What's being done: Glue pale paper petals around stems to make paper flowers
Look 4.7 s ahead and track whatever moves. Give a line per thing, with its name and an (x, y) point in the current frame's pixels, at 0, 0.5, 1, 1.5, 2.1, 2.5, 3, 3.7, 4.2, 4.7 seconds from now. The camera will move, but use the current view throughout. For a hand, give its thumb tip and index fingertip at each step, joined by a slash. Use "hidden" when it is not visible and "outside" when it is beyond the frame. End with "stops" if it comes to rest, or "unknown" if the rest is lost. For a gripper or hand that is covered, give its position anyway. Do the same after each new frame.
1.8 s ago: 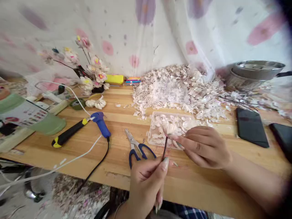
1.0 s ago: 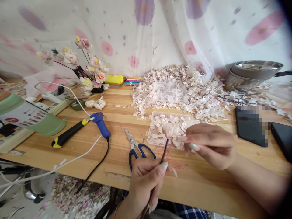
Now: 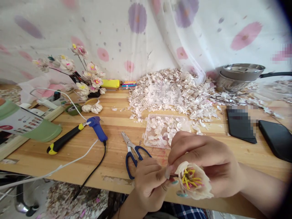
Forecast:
pale paper flower on brown stem: (185, 179) (184, 175) (188, 180) (182, 178) (166, 149) (168, 147) (171, 150) (167, 148) (165, 147) (158, 140)
left hand: (176, 183)/(175, 189) (176, 183)/(179, 184) (181, 188)/(181, 194) (171, 164)/(178, 163) (168, 164)/(179, 170) (174, 157)/(180, 166) (176, 162)/(181, 172) (168, 162)/(177, 170) (162, 158)/(172, 168) (159, 151)/(166, 157)
right hand: (186, 196)/(168, 180) (187, 185)/(173, 179) (189, 195)/(179, 191) (183, 175)/(162, 156) (169, 154)/(161, 143) (167, 142)/(161, 139) (168, 143)/(163, 144) (166, 141)/(166, 144) (168, 139)/(167, 144) (171, 140)/(170, 145)

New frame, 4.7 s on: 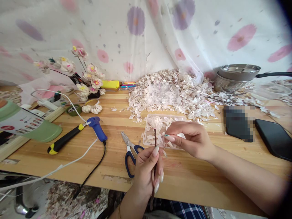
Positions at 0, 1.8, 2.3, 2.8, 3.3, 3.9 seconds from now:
pale paper flower on brown stem: (156, 139) (144, 141) (145, 143) (173, 160) (174, 167) (168, 166)
left hand: (157, 149)/(164, 155) (148, 145)/(152, 153) (153, 150)/(155, 157) (173, 172)/(178, 182) (178, 177)/(181, 187) (170, 175)/(172, 188)

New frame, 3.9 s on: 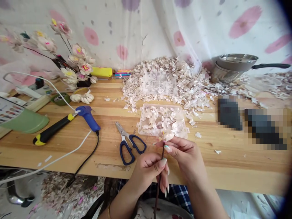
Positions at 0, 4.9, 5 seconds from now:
pale paper flower on brown stem: (163, 153) (177, 199) (182, 199)
left hand: (165, 161)/(167, 173) (158, 198)/(159, 215) (160, 202)/(160, 218)
right hand: (164, 148)/(163, 141) (183, 152)/(179, 154) (183, 136)/(174, 138)

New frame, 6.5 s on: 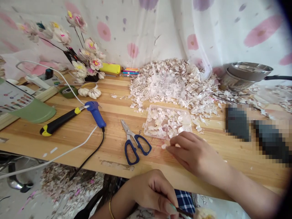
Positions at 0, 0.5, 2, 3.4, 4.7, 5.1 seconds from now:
pale paper flower on brown stem: (194, 215) (187, 194) (137, 207) (150, 149) stops
blue hot glue gun: (96, 113) (96, 113) (92, 112) (196, 168) (176, 170) (176, 169)
pale paper petal: (164, 147) (161, 153) stops
left hand: (176, 216)/outside (174, 202)/outside (130, 205)/(142, 201) (155, 153)/(157, 160) (154, 149)/(154, 159) (154, 149)/(154, 159)
right hand: (171, 149)/(169, 151) (173, 142)/(168, 144) (89, 120)/(99, 119) (174, 165)/(174, 165) (164, 166)/(170, 174) (165, 166)/(171, 174)

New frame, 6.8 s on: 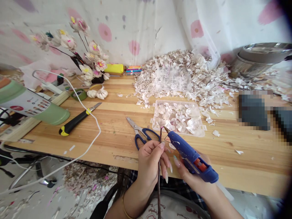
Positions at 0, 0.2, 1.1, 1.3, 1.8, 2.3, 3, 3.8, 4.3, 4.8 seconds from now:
pale paper flower on brown stem: (161, 141) (161, 141) (161, 141) (161, 142) (160, 142) (138, 139) (105, 141) (144, 131) (158, 129) (157, 131)
blue hot glue gun: (190, 156) (190, 156) (191, 157) (191, 158) (191, 157) (190, 149) (110, 105) (111, 110) stops
left hand: (167, 141)/(166, 152) (168, 141)/(167, 152) (168, 141)/(166, 153) (166, 140)/(165, 152) (165, 140)/(164, 152) (141, 140)/(143, 150) (108, 141)/(113, 149) (150, 133)/(151, 142) (163, 130)/(162, 139) (162, 132)/(162, 142)
right hand: (177, 158)/(184, 166) (177, 158)/(185, 166) (176, 159)/(183, 166) (176, 158)/(184, 166) (177, 159)/(185, 169) (175, 154)/(179, 156) (103, 111)/(109, 112) (176, 140)/(172, 146) (178, 146)/(171, 147) (178, 147)/(174, 147)

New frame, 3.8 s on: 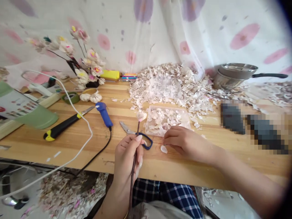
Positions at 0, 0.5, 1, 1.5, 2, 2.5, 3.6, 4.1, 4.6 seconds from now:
pale paper flower on brown stem: (138, 134) (151, 133) (150, 135) (157, 134) (163, 136) (166, 137) (158, 131) (163, 132) (168, 144)
pale paper petal: (164, 149) (163, 150) (165, 149) (175, 139) (175, 143) (175, 142) (167, 137) (171, 138) (184, 130)
left hand: (143, 136)/(144, 145) (155, 133)/(155, 142) (155, 135)/(154, 145) (162, 134)/(162, 143) (168, 135)/(167, 145) (170, 136)/(168, 147) (164, 130)/(161, 141) (169, 131)/(168, 143) (172, 144)/(169, 154)
right hand: (168, 144)/(164, 150) (170, 150)/(164, 151) (170, 151)/(166, 151) (180, 142)/(180, 143) (180, 142)/(179, 144) (178, 139)/(178, 141) (181, 125)/(178, 136) (173, 134)/(174, 140) (188, 126)/(189, 131)

